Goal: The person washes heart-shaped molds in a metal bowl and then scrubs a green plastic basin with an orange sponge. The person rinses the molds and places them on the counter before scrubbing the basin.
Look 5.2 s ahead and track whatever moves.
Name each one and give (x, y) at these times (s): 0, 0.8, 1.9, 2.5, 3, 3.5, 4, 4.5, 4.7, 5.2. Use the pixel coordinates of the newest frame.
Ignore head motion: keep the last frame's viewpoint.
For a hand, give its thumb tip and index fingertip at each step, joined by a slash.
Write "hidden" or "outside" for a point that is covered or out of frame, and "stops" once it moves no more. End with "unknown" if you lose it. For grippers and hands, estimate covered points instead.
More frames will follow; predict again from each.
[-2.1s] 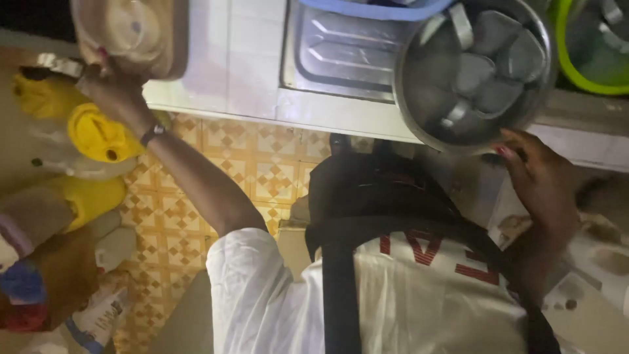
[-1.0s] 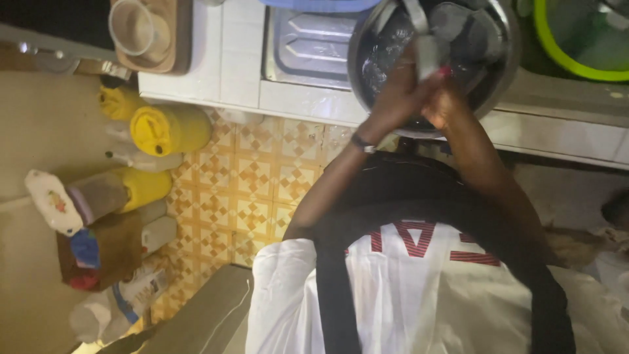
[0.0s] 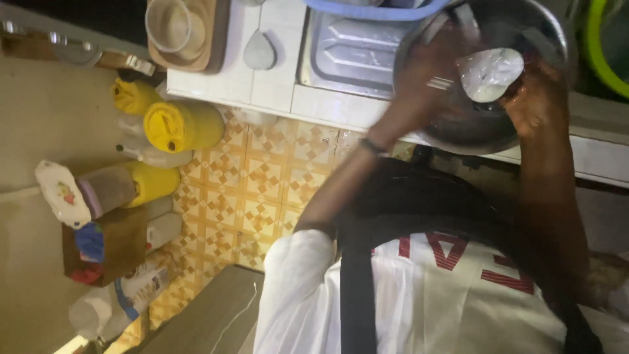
grey heart-shaped mold: (489, 75) (328, 66) stops
grey heart-shaped mold: hidden (455, 73) (298, 51) stops
grey heart-shaped mold: hidden hidden (468, 75) (279, 17) stops
grey heart-shaped mold: hidden hidden hidden (458, 91) (380, 66) (330, 34) stops
grey heart-shaped mold: hidden hidden hidden hidden hidden (448, 85) (402, 76) (273, 33) (276, 30) (265, 28)
left hand: (450, 94)/(462, 40) (424, 78)/(395, 26) (454, 93)/(471, 49) (316, 26)/(280, 13) (394, 71)/(374, 43) (336, 35)/(317, 25) (400, 70)/(403, 55) (290, 43)/(257, 20) (291, 35)/(261, 16) (281, 36)/(246, 15)
right hand: (517, 61)/(516, 52) (478, 63)/(473, 61) (497, 71)/(489, 65) (480, 82)/(473, 88) (439, 91)/(431, 76) (472, 71)/(466, 79) (458, 70)/(457, 64) (438, 89)/(440, 84) (439, 87)/(440, 87) (433, 90)/(442, 88)

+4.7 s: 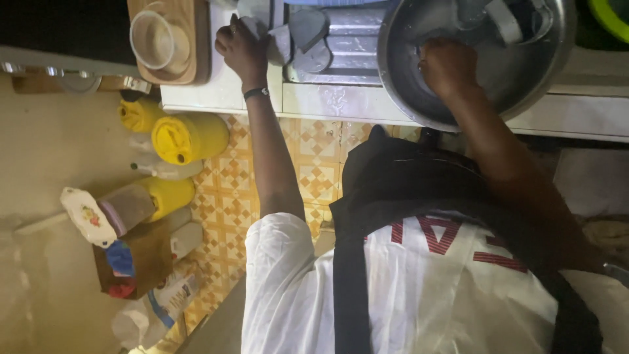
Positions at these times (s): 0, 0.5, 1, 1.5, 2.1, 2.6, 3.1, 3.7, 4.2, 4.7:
grey heart-shaped mold: (252, 29) (241, 28) (240, 37) (232, 37) (252, 26) (252, 25) (251, 38) stops
grey heart-shaped mold: hidden hidden (420, 52) (417, 52) (416, 49) (416, 50) (449, 47) (465, 79) (458, 73) (460, 90)
left hand: (267, 32)/(234, 17) (259, 33)/(219, 18) (256, 40)/(220, 29) (248, 35)/(213, 30) (274, 33)/(239, 18) (283, 31)/(234, 14) (386, 88)/(376, 66) (476, 100)/(445, 57) (466, 95)/(444, 55) (480, 104)/(452, 67)
right hand: (424, 61)/(426, 62) (419, 66)/(428, 62) (418, 64)/(425, 61) (411, 62)/(424, 70) (415, 67)/(421, 62) (419, 65)/(425, 62) (476, 41)/(478, 42) (487, 82)/(482, 78) (500, 73)/(492, 66) (502, 84)/(493, 78)

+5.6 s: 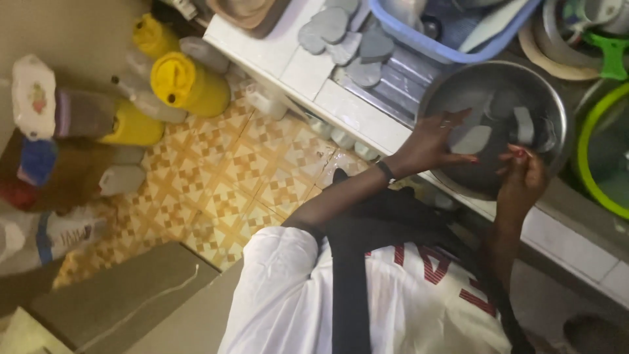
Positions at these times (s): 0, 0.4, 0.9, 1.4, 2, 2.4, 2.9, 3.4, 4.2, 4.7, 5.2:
grey heart-shaped mold: (472, 141) (469, 147) (467, 148) (466, 148) (465, 149) (467, 147) (468, 147) (366, 64) (367, 15) (367, 13) (361, 20)
grey heart-shaped mold: (524, 125) (524, 125) (524, 125) (524, 125) (531, 124) (526, 138) (489, 159) (466, 158) stops
left hand: (473, 162)/(470, 109) (471, 169)/(472, 116) (470, 171)/(471, 120) (470, 171)/(469, 120) (469, 170)/(468, 121) (471, 170)/(469, 120) (470, 165)/(467, 117) (387, 80)/(350, 52) (378, 20)/outside (375, 19)/outside (382, 34)/(353, 8)
right hand: (523, 152)/(513, 147) (530, 153)/(517, 150) (541, 155)/(536, 151) (521, 154)/(556, 134) (532, 146)/(535, 126) (549, 143)/(550, 136) (494, 150)/(493, 162) (485, 157)/(490, 152) (480, 151)/(486, 147) (480, 152)/(487, 147) (481, 159)/(487, 161)

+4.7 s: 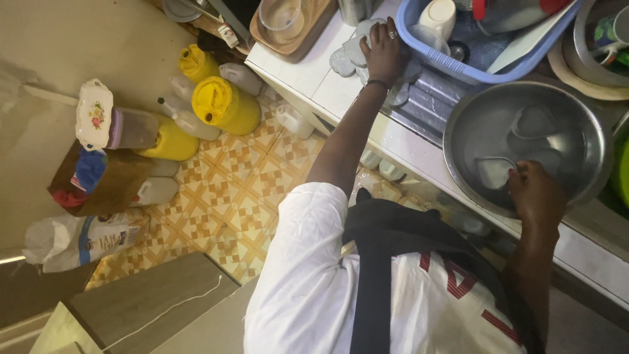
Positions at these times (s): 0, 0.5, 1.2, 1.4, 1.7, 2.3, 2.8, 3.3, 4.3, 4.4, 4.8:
left hand: (405, 46)/(390, 19) (412, 59)/(385, 37) (496, 153)/(488, 108) (502, 161)/(501, 119) (495, 165)/(498, 128) (490, 164)/(495, 130) (490, 164)/(495, 132) (487, 164)/(487, 153) (489, 168)/(486, 158) (489, 167)/(493, 141) (489, 167)/(484, 161)
right hand: (512, 170)/(519, 166) (514, 178)/(519, 180) (517, 180)/(521, 176) (519, 181)/(520, 178) (519, 179)/(520, 178) (517, 180)/(520, 184) (515, 181)/(520, 176) stops

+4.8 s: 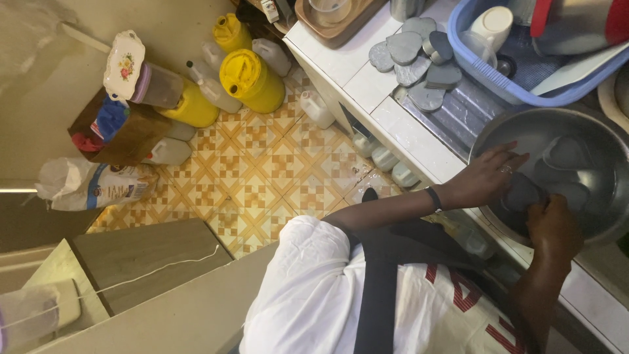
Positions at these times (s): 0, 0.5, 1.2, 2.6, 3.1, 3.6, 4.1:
grey heart-shaped mold: (522, 193) (521, 193) (522, 192) (565, 192) (547, 174) (378, 94) (371, 82)
left hand: (514, 187)/(510, 179) (510, 189)/(497, 192) (518, 193)/(525, 159) (558, 215)/(587, 172) (525, 180)/(546, 158) (388, 106)/(368, 78) (383, 93)/(359, 68)
right hand: (539, 205)/(544, 205) (538, 205)/(545, 202) (540, 205)/(548, 200) (537, 203)/(539, 182) (554, 195)/(547, 189) (545, 203)/(559, 202) (550, 201)/(553, 208)

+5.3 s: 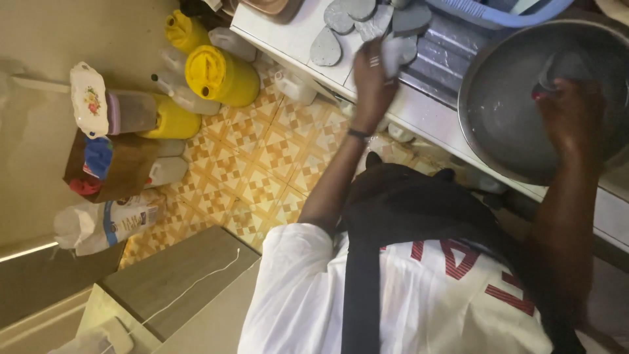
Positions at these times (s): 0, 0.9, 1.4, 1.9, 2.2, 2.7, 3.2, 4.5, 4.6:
grey heart-shaped mold: (391, 56) (363, 46) (350, 55) (350, 55) (350, 55) (350, 55) (350, 55) hidden hidden
grey heart-shaped mold: (562, 71) (597, 79) (572, 85) (571, 94) (514, 59) (337, 31) (325, 38) stops
grey heart-shaped mold: hidden (544, 88) (544, 88) (544, 88) (544, 88) (539, 94) (568, 91) (386, 27) (385, 19)
left hand: (403, 60)/(387, 36) (381, 49)/(364, 26) (555, 116)/(573, 53) (551, 127)/(573, 63) (500, 82)/(496, 53) (353, 33)/(321, 15) (506, 101)/(545, 56) (400, 34)/(384, 4) (396, 29)/outside
right hand: (538, 92)/(557, 83) outside/(626, 82) (611, 81)/(599, 94) (610, 86)/(600, 96) (561, 88)/(557, 91) (528, 99)/(535, 103) (606, 94)/(602, 92) outside outside

